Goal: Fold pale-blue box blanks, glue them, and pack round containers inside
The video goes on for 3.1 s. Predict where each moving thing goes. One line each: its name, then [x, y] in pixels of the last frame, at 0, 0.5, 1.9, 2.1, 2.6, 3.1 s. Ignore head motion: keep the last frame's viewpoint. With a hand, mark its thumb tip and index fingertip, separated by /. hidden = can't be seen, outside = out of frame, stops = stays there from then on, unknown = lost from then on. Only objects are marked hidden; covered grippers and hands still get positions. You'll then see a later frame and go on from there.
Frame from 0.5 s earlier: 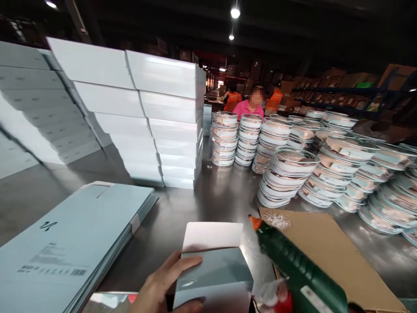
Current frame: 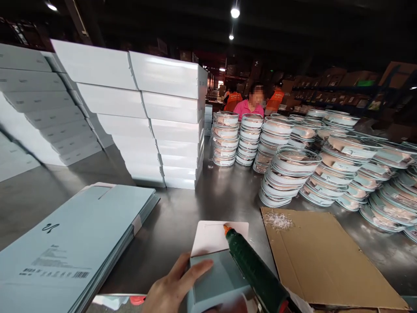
pale-blue cardboard box: [215, 278] [214, 282] [223, 262] [222, 274] [222, 258] [221, 246]

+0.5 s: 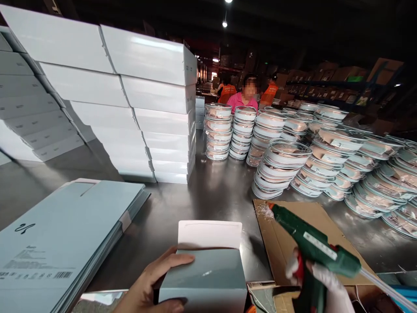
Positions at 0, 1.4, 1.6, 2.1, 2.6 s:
pale-blue cardboard box: [205, 274] [216, 254] [213, 266] [213, 250] [214, 238]
left hand: [181, 298]/[188, 259] [155, 237]/[151, 232] [187, 289]/[191, 227] unknown

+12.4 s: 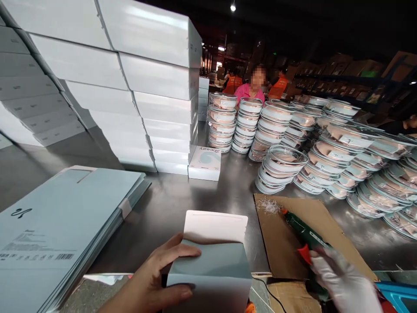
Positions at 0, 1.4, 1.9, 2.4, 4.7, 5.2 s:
pale-blue cardboard box: [210, 265] [198, 287] [151, 229] [212, 240] [209, 217] [209, 222]
green hot glue gun: [309, 239] [319, 245] [319, 245] hidden hidden hidden
round clear-lidded container: [287, 157] [287, 157] [290, 152] [241, 195] hidden hidden
left hand: [186, 287]/[192, 254] outside/[181, 247] [123, 230]/[137, 219] [179, 251]/[201, 202] [208, 228]/[209, 207] [194, 231]/[197, 208]
right hand: [293, 261]/[298, 236] [249, 249]/[230, 227] [304, 144]/[303, 146] [274, 177]/[262, 176] unknown

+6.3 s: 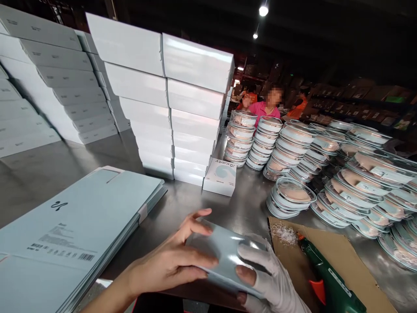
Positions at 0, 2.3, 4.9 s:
pale-blue cardboard box: [225, 256] [226, 169] [226, 169]
pale-blue cardboard box: [72, 226] [217, 238] [221, 292]
green hot glue gun: [329, 280] [329, 280] outside
left hand: [203, 271]/[216, 268] [182, 255]/[191, 231] outside/[205, 272]
right hand: [245, 290]/[238, 269] [276, 258]/[324, 219] outside/[312, 294]

